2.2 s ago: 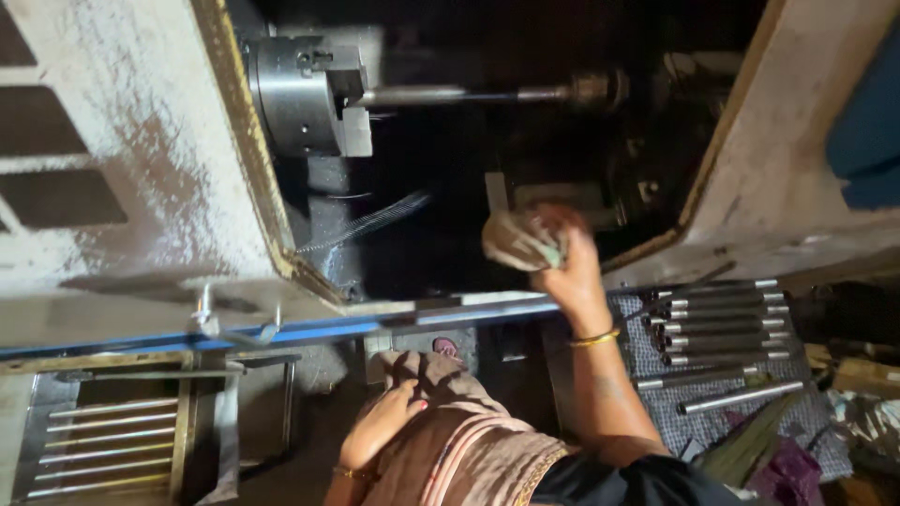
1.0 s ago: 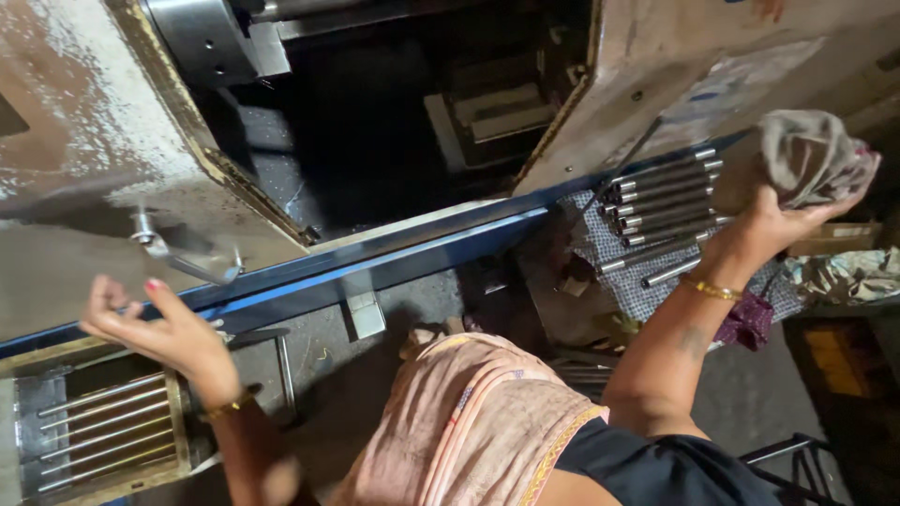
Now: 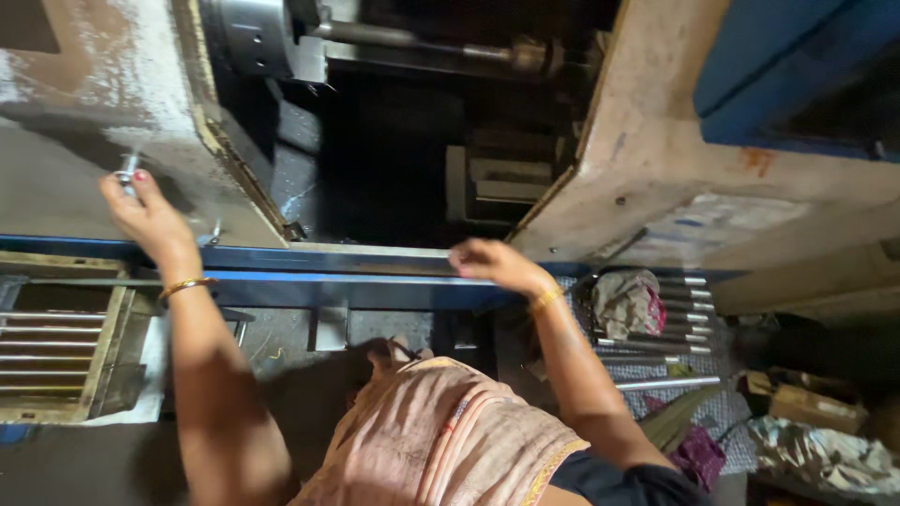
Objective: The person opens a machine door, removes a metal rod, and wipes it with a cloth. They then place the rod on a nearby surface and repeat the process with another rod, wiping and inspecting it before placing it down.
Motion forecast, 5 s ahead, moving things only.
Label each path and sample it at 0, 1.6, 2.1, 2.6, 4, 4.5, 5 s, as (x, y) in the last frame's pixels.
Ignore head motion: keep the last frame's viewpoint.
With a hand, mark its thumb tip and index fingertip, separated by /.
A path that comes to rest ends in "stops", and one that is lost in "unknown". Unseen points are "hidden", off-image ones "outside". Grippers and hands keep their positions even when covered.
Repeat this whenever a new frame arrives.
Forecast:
sliding machine door with handle: (91, 119) (134, 129) (161, 167) (166, 143) (278, 122) (318, 123) (341, 144)
left hand: (132, 156)/(124, 160) (124, 162)/(115, 165) (125, 155)/(135, 180) (185, 154)/(172, 157) (416, 198)/(408, 207) (465, 205)/(455, 212) (480, 213)/(470, 207)
right hand: (461, 269)/(453, 254) (712, 154)/(782, 99) (872, 172)/outside unknown

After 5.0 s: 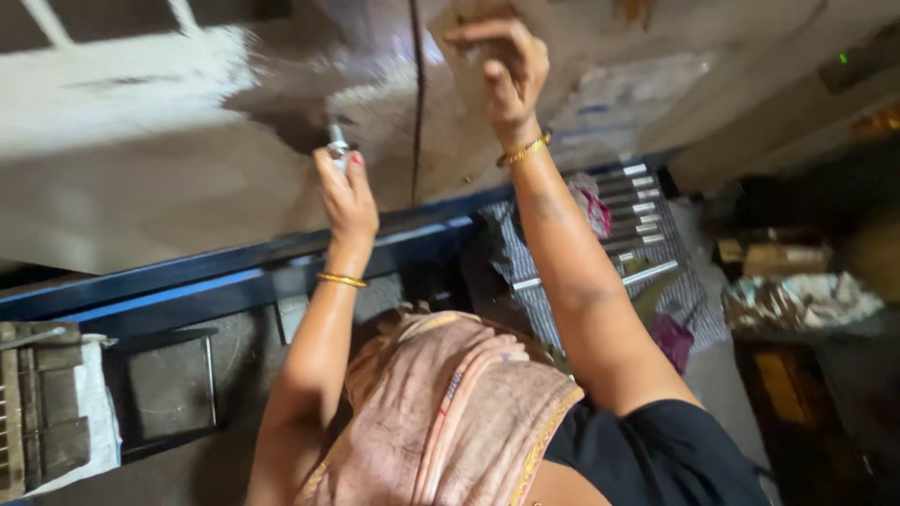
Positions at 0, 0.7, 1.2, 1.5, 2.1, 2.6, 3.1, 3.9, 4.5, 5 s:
beige and pink rag: (589, 205) (570, 206) (630, 208) (611, 250) (387, 394) (412, 402) (348, 372) (466, 333) (483, 310) (478, 296)
sliding machine door with handle: (211, 119) (211, 141) stops
shiny hollow metal rod: (640, 275) (640, 275) (640, 275) (640, 275) (640, 275) (640, 275) (640, 275) (640, 275) (669, 306) (677, 312)
left hand: (355, 155)/(345, 152) (387, 254)/(378, 233) (403, 286)/(405, 278) (385, 325)/(387, 315) (390, 363)/(394, 340) (417, 382)/(413, 343) (355, 349)/(341, 317) (486, 312)/(479, 285) (486, 294)/(470, 274) (479, 286)/(460, 272)
right hand: (490, 74)/(467, 37) (555, 219)/(559, 198) (671, 194)/(673, 188) (670, 186)/(664, 190) (402, 362)/(389, 358) (410, 323)/(384, 284) (411, 390)/(413, 347) (518, 306)/(510, 290) (561, 284)/(607, 287) (611, 290)/(610, 299)

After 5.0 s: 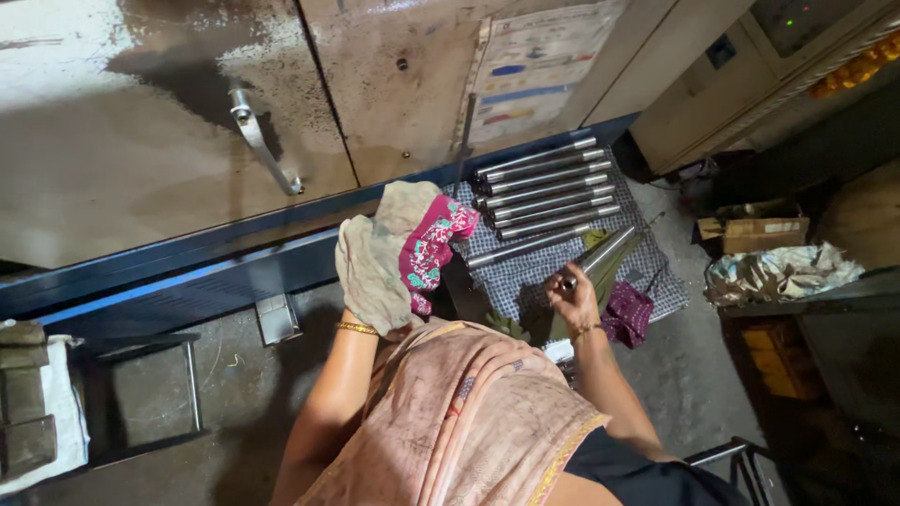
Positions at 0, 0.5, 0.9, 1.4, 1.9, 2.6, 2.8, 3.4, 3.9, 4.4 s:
beige and pink rag: (398, 253) (410, 258) (410, 246) (287, 225) (249, 228) (326, 244) (301, 245) (316, 220) (395, 256) (415, 263)
shiny hollow metal rod: (598, 257) (480, 223) (335, 216) (371, 256) (346, 261) (363, 255) (368, 276) (360, 234) (355, 233) (348, 239)
left hand: (406, 248)/(385, 234) (435, 255)/(429, 228) (382, 216)/(379, 189) (259, 206)/(273, 172) (182, 229)/(207, 179) (249, 235)/(264, 200) (247, 237)/(261, 209) (286, 185)/(278, 180) (373, 250)/(394, 249) (414, 258)/(429, 254)
right hand: (561, 257)/(561, 265) (500, 297)/(506, 283) (430, 279)/(426, 260) (446, 294)/(457, 276) (453, 317)/(460, 298) (448, 298)/(458, 283) (462, 333)/(466, 319) (440, 267)/(455, 254) (461, 328)/(462, 313) (464, 283)/(469, 269)

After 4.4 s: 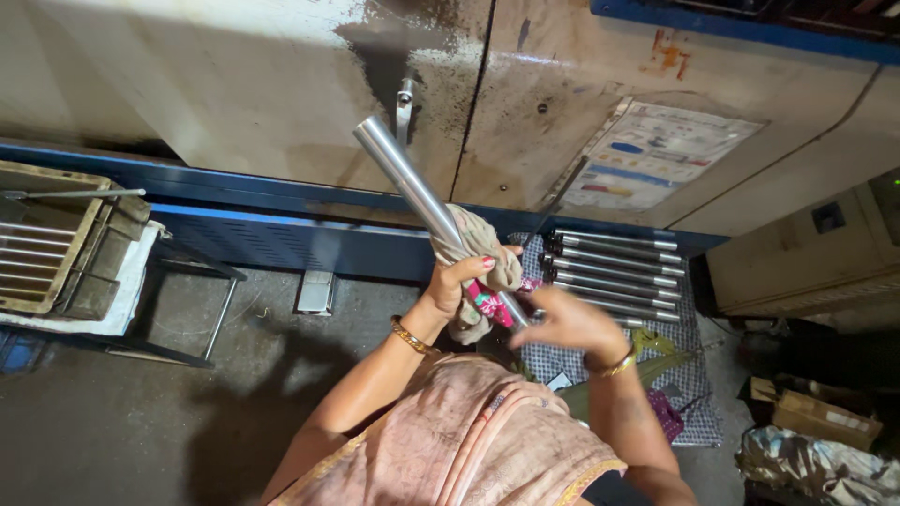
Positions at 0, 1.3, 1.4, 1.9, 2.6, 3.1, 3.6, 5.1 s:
beige and pink rag: (481, 274) (527, 323) (533, 292) (474, 293) (464, 309) (612, 289) (596, 250) (596, 250)
shiny hollow metal rod: (442, 225) (419, 252) (411, 247) (385, 244) (391, 232) (359, 226) (385, 256) (311, 260)
olive green cloth swab on a stick: (644, 371) (644, 371) (644, 371) (644, 371) (644, 371) (644, 371) (644, 371) (625, 326)
left hand: (487, 264)/(499, 268) (380, 198)/(375, 230) (358, 190)/(355, 222) (341, 198)/(339, 233) (432, 223)/(438, 253) (382, 215)/(382, 244) (386, 228)/(384, 254) (295, 229)/(295, 255)
right hand: (513, 313)/(521, 304) (523, 310)/(508, 305) (543, 289)/(531, 286) (488, 299)/(494, 274) (486, 319)/(492, 299) (604, 303)/(605, 292) (618, 275)/(673, 268) (649, 318)/(666, 310)

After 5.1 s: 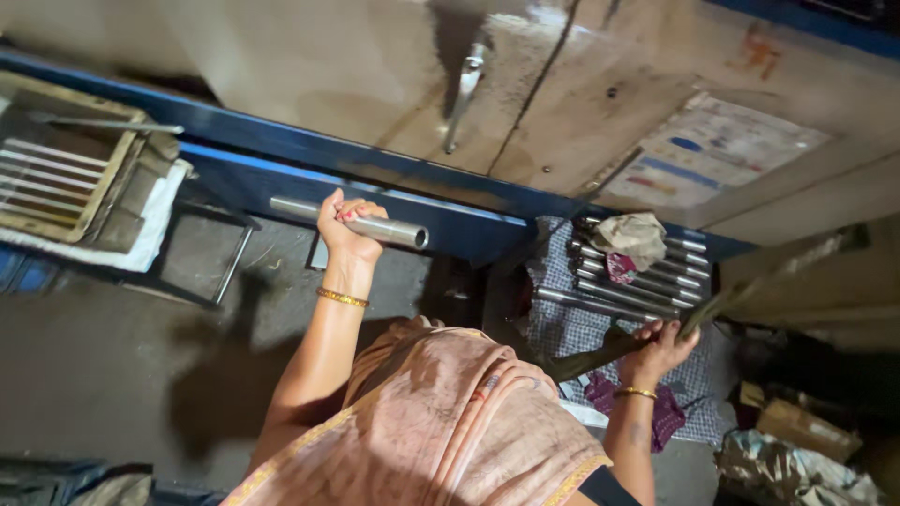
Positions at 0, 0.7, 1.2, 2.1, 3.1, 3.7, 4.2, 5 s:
shiny hollow metal rod: (350, 221) (182, 231) (125, 239) (155, 285) (389, 297) (419, 328) (423, 303) (401, 233)
olive green cloth swab on a stick: (682, 326) (458, 311) (361, 325) (364, 330) (200, 377) (544, 308) (550, 277) (611, 329)
left hand: (337, 187)/(336, 214) (167, 194)/(185, 228) (143, 215)/(158, 251) (189, 263)/(204, 288) (375, 322)/(364, 308) (406, 339)/(405, 328) (424, 321)/(419, 306) (415, 251)/(403, 237)
right hand: (673, 316)/(691, 311) (504, 309)/(474, 288) (405, 367)/(409, 306) (418, 270)/(409, 287) (495, 233)/(473, 236) (608, 279)/(587, 277) (537, 267)/(517, 265) (693, 330)/(681, 316)

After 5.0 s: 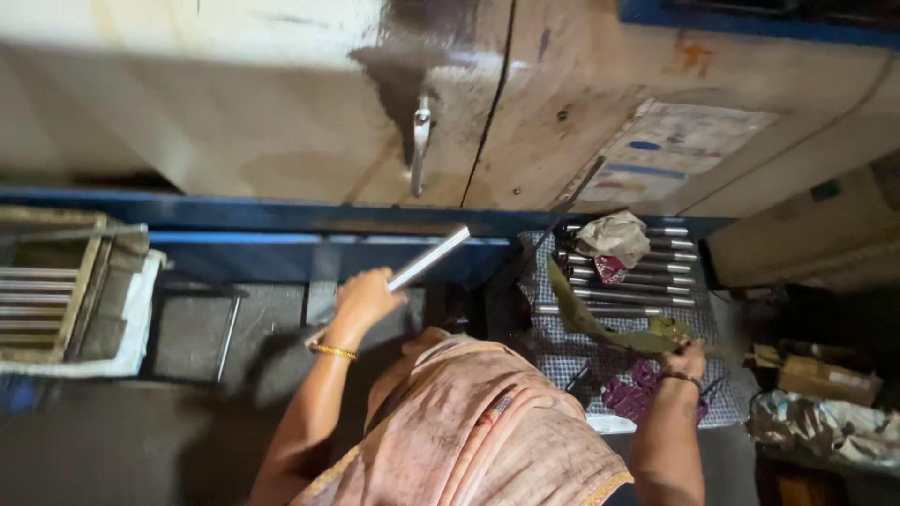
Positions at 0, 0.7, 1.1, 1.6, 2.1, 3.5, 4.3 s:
shiny hollow metal rod: (390, 285) (423, 244) (455, 266) (369, 283) (327, 322) (201, 366) (261, 407)
olive green cloth swab on a stick: (619, 335) (639, 327) stops
left hand: (408, 301)/(393, 288) (432, 257)/(408, 250) (454, 284)/(434, 272) (373, 271)/(354, 277) (298, 328)/(293, 324) (187, 334)/(209, 352) (265, 341)/(267, 364)
right hand: (699, 319)/(685, 307) (594, 272)/(600, 264) (470, 279)/(463, 242) (424, 309)/(415, 290) (351, 343)/(336, 310) (311, 395)/(304, 353) (237, 461)/(211, 425)

